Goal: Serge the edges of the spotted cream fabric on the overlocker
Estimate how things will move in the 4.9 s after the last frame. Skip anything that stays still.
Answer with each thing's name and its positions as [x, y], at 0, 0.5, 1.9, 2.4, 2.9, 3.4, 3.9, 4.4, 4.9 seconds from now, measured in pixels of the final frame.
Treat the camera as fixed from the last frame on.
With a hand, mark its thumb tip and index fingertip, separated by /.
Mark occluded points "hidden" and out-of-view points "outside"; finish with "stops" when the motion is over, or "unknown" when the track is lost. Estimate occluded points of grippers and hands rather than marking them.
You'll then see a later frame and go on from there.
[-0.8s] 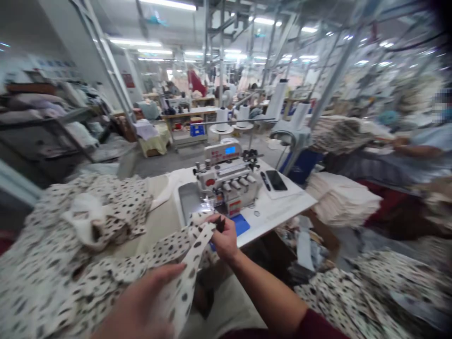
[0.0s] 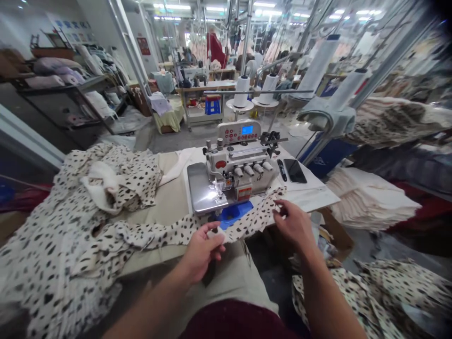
spotted cream fabric strip: [208, 230] [207, 236] [186, 233] [186, 236] [189, 231] [201, 221] [203, 227] [200, 229] [194, 233]
black thread snips: [278, 208] [244, 219] [200, 227] [200, 227] [219, 229] [213, 219] [222, 209] [222, 216] [214, 218]
left hand: [225, 235]/[220, 226] [201, 236]/[198, 228] [186, 227]/[193, 227] [184, 229]/[194, 232] [140, 229]/[139, 230] [198, 215]/[201, 207] [207, 215]/[206, 212] stops
right hand: [274, 211]/[273, 201] [240, 223]/[232, 222] [189, 233]/[193, 235] [191, 229]/[196, 230] [221, 231]/[214, 222] [197, 226]/[201, 214] [210, 215]/[212, 215] [212, 220]/[213, 219] [204, 220]/[207, 226]

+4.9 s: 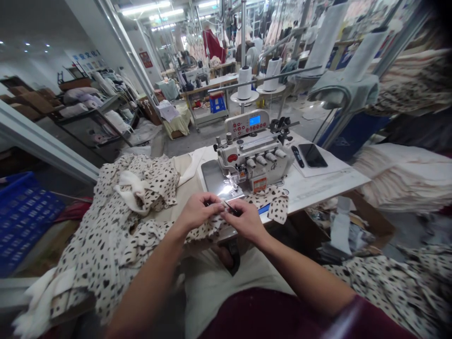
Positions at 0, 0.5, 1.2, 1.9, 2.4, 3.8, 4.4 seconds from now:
spotted cream fabric strip: [215, 224] [215, 224] [226, 215] [239, 208] [243, 205] [243, 207] [245, 204]
black thread snips: [232, 209] [235, 211] [243, 205] [248, 199] hidden hidden hidden
left hand: [224, 207]/[221, 205] [224, 207]/[219, 208] [232, 199]/[226, 194] [237, 206]/[242, 196] [237, 204]/[241, 197] [236, 204]/[240, 190] [240, 204]/[234, 187]
right hand: [223, 212]/[227, 217] [225, 211]/[231, 218] [233, 205]/[235, 212] [240, 199]/[239, 206] [249, 190]/[254, 197] [243, 188]/[248, 194] [264, 201]/[267, 210]

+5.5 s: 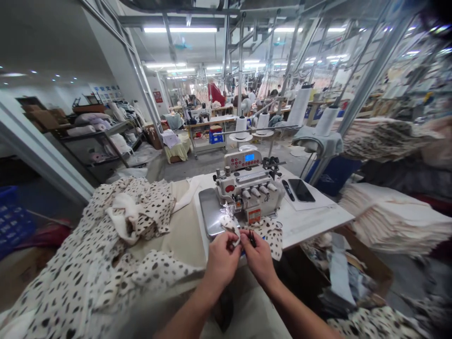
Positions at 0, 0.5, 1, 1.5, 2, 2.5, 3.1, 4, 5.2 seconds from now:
spotted cream fabric strip: [234, 233] [216, 246] [245, 230] [232, 253] [212, 250] [226, 245] [219, 263] [219, 272] [230, 265]
black thread snips: [251, 238] [254, 238] [258, 233] [263, 229] [255, 236] [266, 278] hidden hidden [246, 235]
left hand: [239, 244]/[239, 240] [204, 234]/[203, 230] [257, 249]/[263, 249] [237, 234]/[232, 224] [219, 217]/[219, 206] [202, 181]/[198, 173] [223, 217]/[219, 214] [227, 241]/[232, 234] [236, 241]/[239, 232]

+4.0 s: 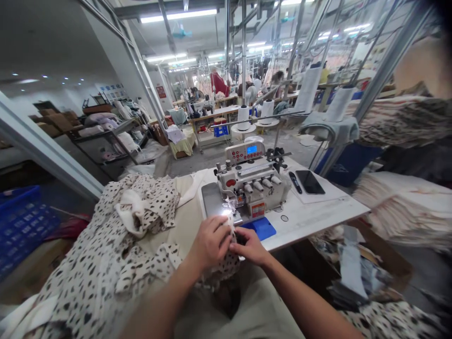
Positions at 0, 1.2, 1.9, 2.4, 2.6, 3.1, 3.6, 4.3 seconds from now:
spotted cream fabric strip: [220, 266] [232, 260] [233, 266] [238, 267] [242, 266] [241, 263] [232, 265] [234, 253]
left hand: [228, 236]/[233, 229] [238, 236]/[241, 227] [240, 237]/[243, 227] [240, 237]/[244, 227] [240, 237]/[244, 227] [238, 236]/[242, 228] [235, 230]/[239, 226] [178, 261]/[173, 259]
right hand: [229, 247]/[228, 240] [239, 229]/[233, 232] [240, 228]/[236, 232] [240, 228]/[236, 233] [240, 227]/[236, 232] [238, 230]/[235, 232] [234, 237]/[234, 235] [232, 239]/[234, 239]

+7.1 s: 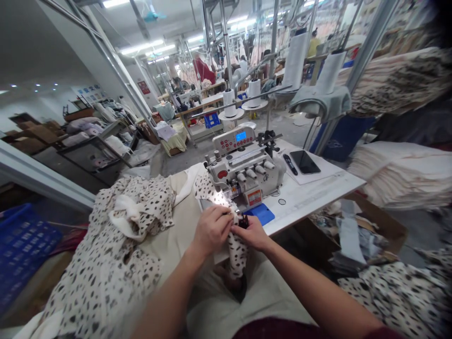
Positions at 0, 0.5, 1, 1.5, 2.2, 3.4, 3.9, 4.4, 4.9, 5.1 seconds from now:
spotted cream fabric strip: [233, 217] [233, 215] [232, 214] [230, 215] [227, 205] [226, 203] [223, 205] stops
left hand: [230, 221]/[235, 217] [230, 217]/[232, 213] [230, 217]/[233, 212] [228, 217]/[231, 211] [230, 221]/[234, 220] [225, 212]/[225, 213] [236, 256]/[232, 241] [229, 250]/[223, 256] [238, 273]/[227, 273] [234, 256]/[228, 255]
right hand: [230, 227]/[232, 228] [234, 222]/[233, 223] [234, 222]/[233, 222] [231, 226]/[231, 224] [231, 223]/[235, 228] [231, 225]/[232, 225] [232, 234]/[233, 231] [233, 238]/[234, 235] [232, 236]/[233, 232] [229, 235]/[231, 234]

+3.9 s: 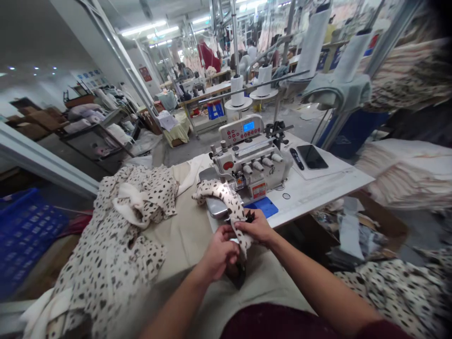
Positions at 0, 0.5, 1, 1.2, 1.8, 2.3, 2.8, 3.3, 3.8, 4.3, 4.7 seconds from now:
spotted cream fabric strip: [227, 197] [227, 198] [227, 197] [226, 196] [226, 194] [226, 190] [225, 189] [224, 192] [223, 192] stops
black thread snips: [249, 217] [249, 218] [248, 216] [246, 218] [249, 213] [249, 212] [252, 209] stops
left hand: [239, 246]/[235, 231] [233, 240]/[227, 246] [240, 262]/[229, 261] [237, 246]/[231, 245] [235, 210]/[237, 209] [233, 205]/[235, 204] [234, 205]/[236, 202] [241, 215]/[245, 210] stops
right hand: [235, 225]/[236, 222] [236, 229]/[237, 226] [235, 227]/[236, 223] [232, 226]/[234, 225] [236, 218]/[236, 218] [237, 217]/[235, 215] [240, 212]/[238, 214] [242, 209]/[239, 214] stops

